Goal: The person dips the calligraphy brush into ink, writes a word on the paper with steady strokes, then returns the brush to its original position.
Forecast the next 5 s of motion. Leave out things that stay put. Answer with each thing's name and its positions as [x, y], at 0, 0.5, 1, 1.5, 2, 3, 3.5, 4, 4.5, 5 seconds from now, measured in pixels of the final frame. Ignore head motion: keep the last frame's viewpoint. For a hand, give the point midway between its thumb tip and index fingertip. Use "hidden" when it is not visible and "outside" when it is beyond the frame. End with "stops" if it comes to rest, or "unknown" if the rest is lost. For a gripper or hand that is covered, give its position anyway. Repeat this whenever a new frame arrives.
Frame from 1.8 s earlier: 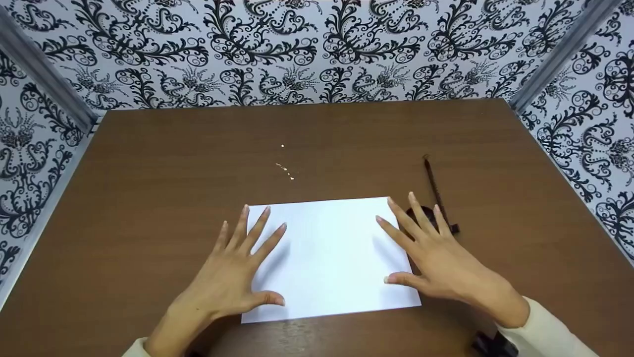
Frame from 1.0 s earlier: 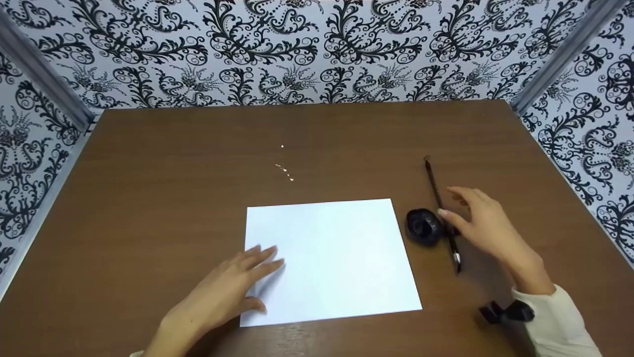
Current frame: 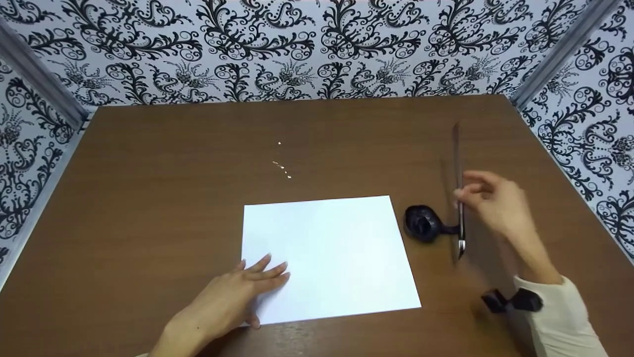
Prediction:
dark wooden calligraphy brush: [460, 190] [464, 166] [468, 161] [413, 146] [329, 154] [285, 169] [280, 173] [273, 180] [263, 192] [278, 180]
right hand: [461, 185] [454, 179] [456, 176] [398, 163] [322, 173] [280, 185] [274, 190] [270, 197] [263, 207] [274, 195]

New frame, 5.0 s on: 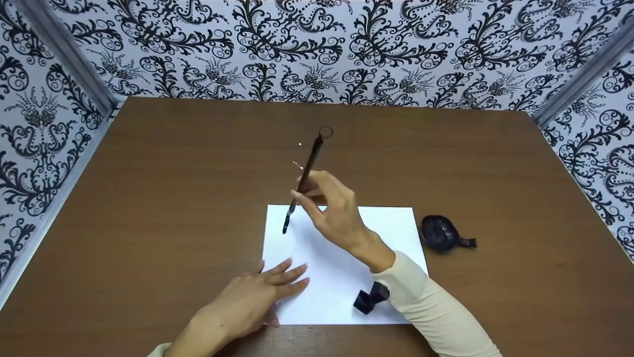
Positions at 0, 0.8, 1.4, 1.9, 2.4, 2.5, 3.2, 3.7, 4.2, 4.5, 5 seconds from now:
dark wooden calligraphy brush: [304, 178] [306, 175] [304, 176] [303, 178] [304, 179] [305, 177] [312, 172] [318, 167] [327, 160] [350, 160] [344, 171]
right hand: [297, 193] [299, 191] [299, 192] [300, 194] [302, 194] [302, 193] [308, 185] [312, 181] [321, 173] [339, 176] [332, 185]

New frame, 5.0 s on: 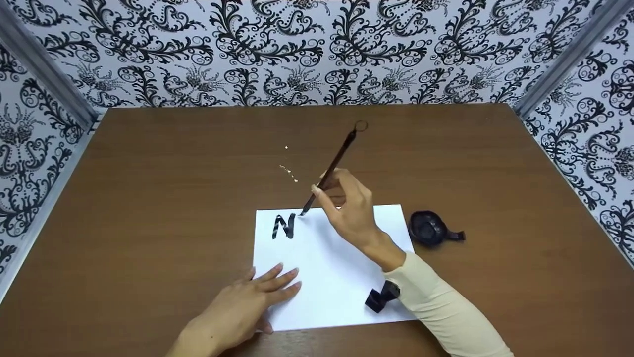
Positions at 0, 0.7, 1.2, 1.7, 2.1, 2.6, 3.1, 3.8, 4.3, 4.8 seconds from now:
dark wooden calligraphy brush: [329, 173] [326, 175] [324, 175] [322, 176] [319, 179] [320, 177] [328, 171] [336, 165] [367, 161] [356, 169]
right hand: [318, 187] [317, 190] [316, 191] [316, 194] [315, 196] [317, 195] [323, 187] [331, 178] [358, 175] [347, 184]

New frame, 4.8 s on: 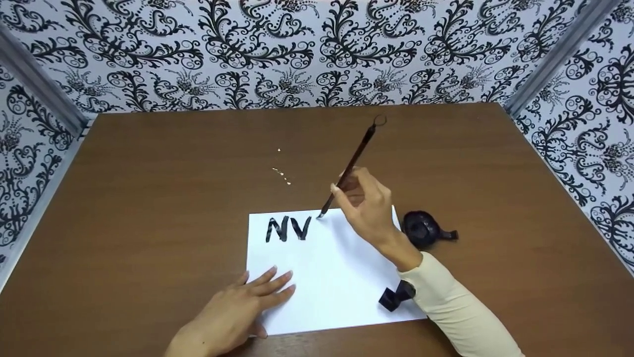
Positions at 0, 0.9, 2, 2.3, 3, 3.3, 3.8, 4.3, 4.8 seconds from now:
dark wooden calligraphy brush: [348, 171] [345, 172] [337, 176] [334, 179] [329, 184] [332, 182] [361, 160] [356, 162] [353, 165]
right hand: [339, 186] [336, 186] [331, 194] [329, 197] [326, 203] [330, 201] [352, 176] [349, 179] [347, 180]

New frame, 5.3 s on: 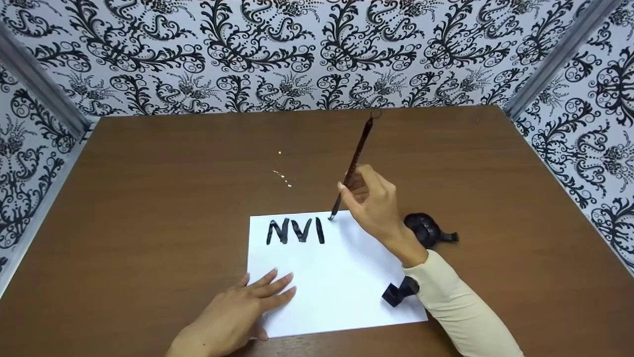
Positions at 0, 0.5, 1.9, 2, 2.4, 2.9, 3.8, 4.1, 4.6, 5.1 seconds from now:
dark wooden calligraphy brush: [352, 169] [348, 171] [336, 183] [337, 180] [355, 165] [350, 169] [346, 171] [345, 172] [342, 175] [338, 180]
right hand: [345, 183] [343, 187] [336, 199] [337, 197] [348, 183] [343, 185] [341, 188] [342, 188] [341, 191] [338, 197]

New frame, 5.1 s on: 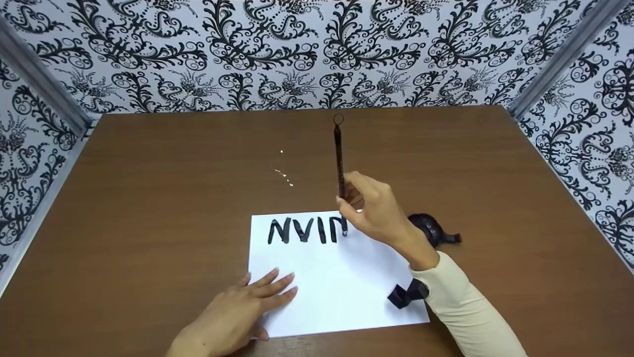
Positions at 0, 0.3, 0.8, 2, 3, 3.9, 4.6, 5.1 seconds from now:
dark wooden calligraphy brush: [341, 179] [338, 183] [332, 187] [387, 168] [381, 170] [376, 173] stops
right hand: [340, 197] [336, 201] [331, 205] [374, 186] [372, 186] [367, 189] stops

